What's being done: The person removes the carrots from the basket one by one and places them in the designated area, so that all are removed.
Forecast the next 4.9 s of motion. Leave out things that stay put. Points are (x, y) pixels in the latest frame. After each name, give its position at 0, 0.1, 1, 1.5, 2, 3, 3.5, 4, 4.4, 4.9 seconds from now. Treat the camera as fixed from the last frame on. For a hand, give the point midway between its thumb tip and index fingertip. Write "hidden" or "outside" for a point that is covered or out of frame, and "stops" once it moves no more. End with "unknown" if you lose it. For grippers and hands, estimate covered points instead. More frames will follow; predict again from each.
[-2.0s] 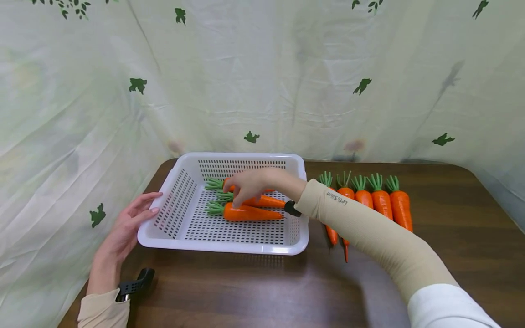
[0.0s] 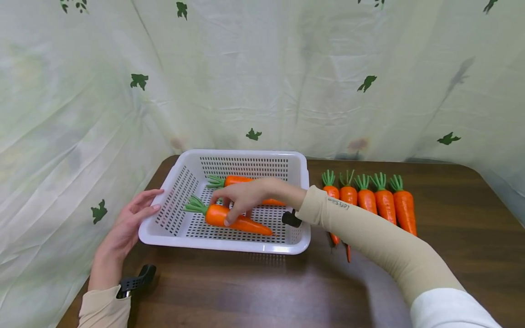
orange toy carrot with green top: (230, 220) (228, 215) (232, 191) (246, 185) (262, 178) (306, 191) (336, 200) (367, 207) (390, 207) (412, 208)
right hand: (211, 217) (209, 211) (215, 183) (229, 173) (249, 163) (295, 175) (326, 183) (356, 189) (379, 189) (403, 189)

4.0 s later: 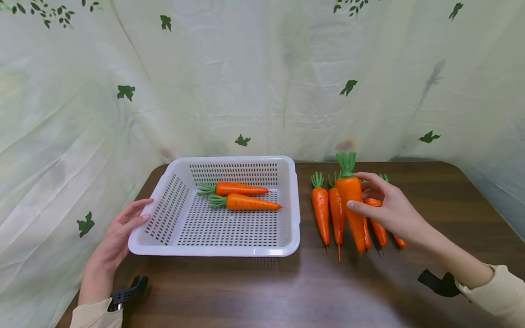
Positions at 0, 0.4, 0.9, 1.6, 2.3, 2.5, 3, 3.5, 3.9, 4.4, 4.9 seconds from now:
orange toy carrot with green top: (353, 206) (375, 205) (396, 205) (410, 205) (413, 206) (416, 208) (416, 210) (414, 209) (415, 211) (417, 211) (436, 212)
right hand: (341, 189) (363, 189) (385, 187) (401, 189) (402, 191) (404, 192) (403, 196) (402, 197) (404, 198) (412, 184) (408, 176)

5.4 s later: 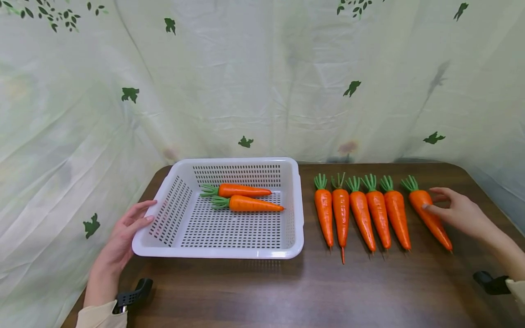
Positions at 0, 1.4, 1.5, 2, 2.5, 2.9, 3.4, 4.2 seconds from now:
right hand: (418, 197) (409, 201) (410, 201) (413, 194) (395, 187) (369, 189) (339, 197) (295, 186)

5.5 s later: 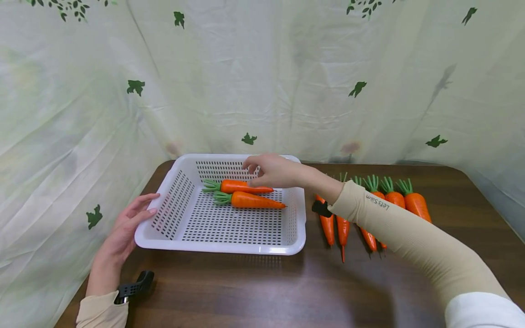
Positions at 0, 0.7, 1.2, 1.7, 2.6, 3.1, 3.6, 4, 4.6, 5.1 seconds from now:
orange toy carrot with green top: (251, 200) (251, 200) (251, 200) (250, 206) (246, 206) (238, 199) (233, 189) (231, 178) (238, 165) (258, 161)
right hand: (238, 177) (220, 181) (221, 192) (227, 204) (225, 207) (217, 198) (212, 187) (210, 175) (219, 157) (240, 146)

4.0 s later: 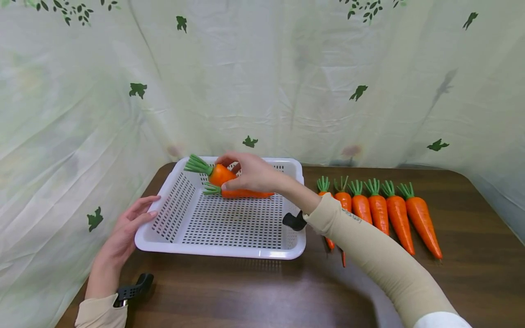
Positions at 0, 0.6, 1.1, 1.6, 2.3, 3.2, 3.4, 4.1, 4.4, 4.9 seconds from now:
orange toy carrot with green top: (232, 180) (239, 168) (260, 164) (282, 170) (309, 182) (345, 202) (354, 205) (391, 210) (404, 211) (427, 211)
right hand: (211, 177) (220, 160) (241, 149) (264, 156) (292, 168) (331, 186) (340, 189) (375, 193) (388, 193) (410, 193)

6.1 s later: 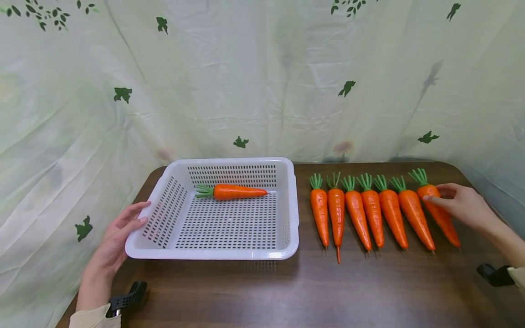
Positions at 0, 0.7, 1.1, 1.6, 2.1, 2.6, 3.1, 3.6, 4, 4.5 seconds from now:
right hand: (424, 194) (425, 194) (420, 195) (421, 190) (405, 184) (379, 187) (351, 192) (326, 191) (306, 191) (282, 182)

